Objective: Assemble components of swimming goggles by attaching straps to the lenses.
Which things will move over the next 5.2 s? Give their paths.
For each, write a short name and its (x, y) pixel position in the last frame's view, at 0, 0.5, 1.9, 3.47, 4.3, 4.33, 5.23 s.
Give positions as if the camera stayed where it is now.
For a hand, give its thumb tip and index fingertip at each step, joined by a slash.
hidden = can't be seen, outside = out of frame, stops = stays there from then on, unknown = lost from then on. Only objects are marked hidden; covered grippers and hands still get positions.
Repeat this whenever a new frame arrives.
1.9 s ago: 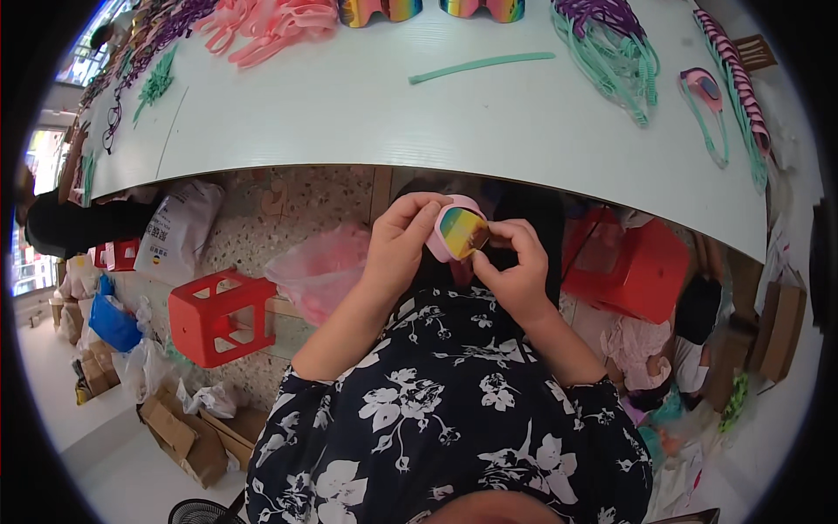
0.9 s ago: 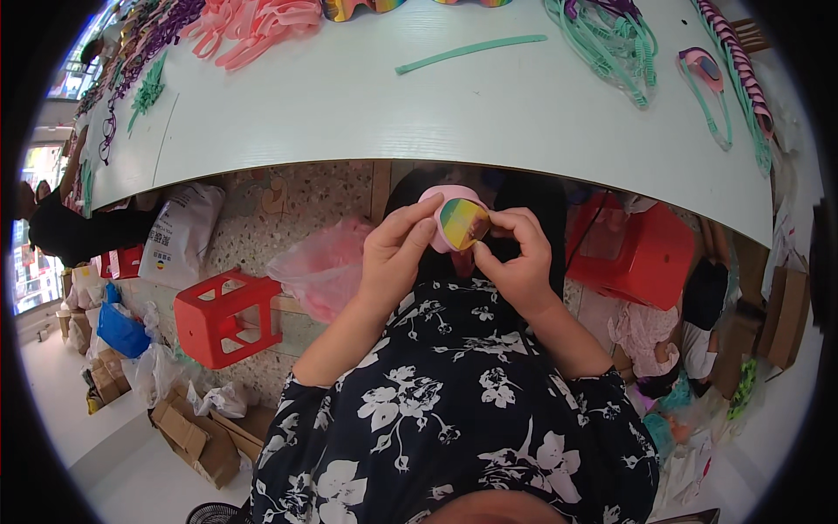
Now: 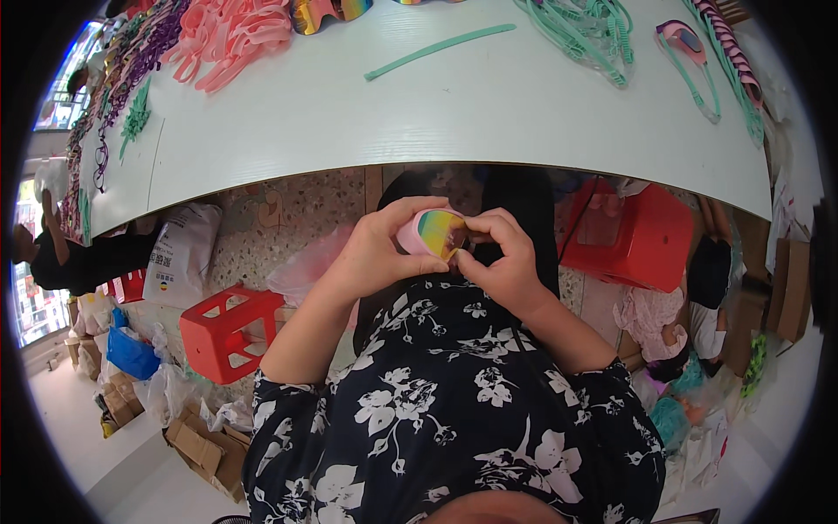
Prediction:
left hand: (444, 268)/(442, 205) (440, 271)/(444, 201) (439, 279)/(441, 222) (437, 270)/(432, 205) (403, 230)/(407, 196) (403, 230)/(409, 195) (417, 250)/(420, 199)
right hand: (458, 252)/(465, 224) (460, 254)/(463, 226) (461, 256)/(461, 230) (455, 270)/(461, 219) stops

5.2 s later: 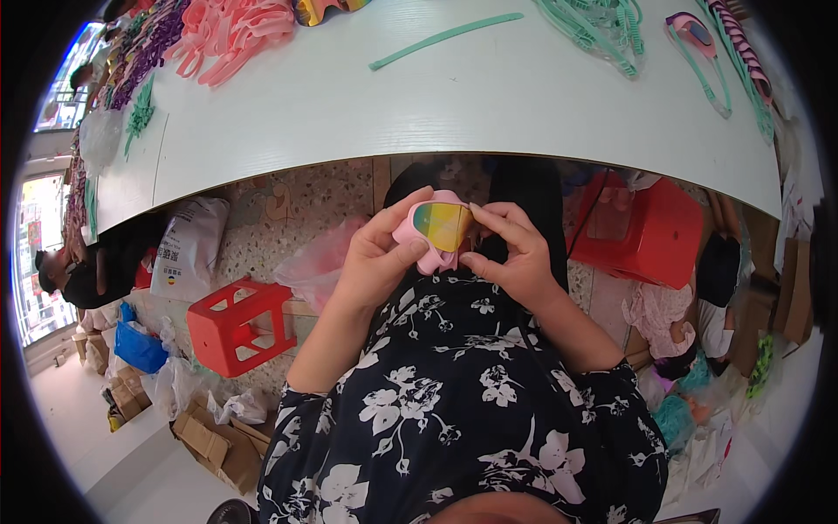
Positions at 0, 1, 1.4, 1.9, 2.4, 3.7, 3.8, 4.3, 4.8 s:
rainbow mirrored goggle lens: (443, 225) (431, 239) (436, 242) (440, 241) (427, 226) (457, 242) (456, 243) (457, 238) (462, 237)
pink goggle frame: (423, 238) (421, 238) (428, 244) (428, 243) (429, 240) (454, 249) stops
left hand: (425, 243)/(428, 190) (430, 270)/(432, 211) (433, 275)/(438, 214) (424, 265)/(431, 207) (422, 246)/(419, 197) (453, 282)/(460, 213) (454, 281)/(459, 214) (457, 273)/(461, 209) (450, 258)/(457, 202)
right hand: (466, 262)/(472, 208) (476, 245)/(484, 203) (471, 238)/(456, 222) (473, 233)/(465, 229) (467, 246)/(468, 210) (499, 246)/(484, 214) (498, 239)/(483, 211) (495, 227)/(481, 220) (497, 230)/(487, 223)

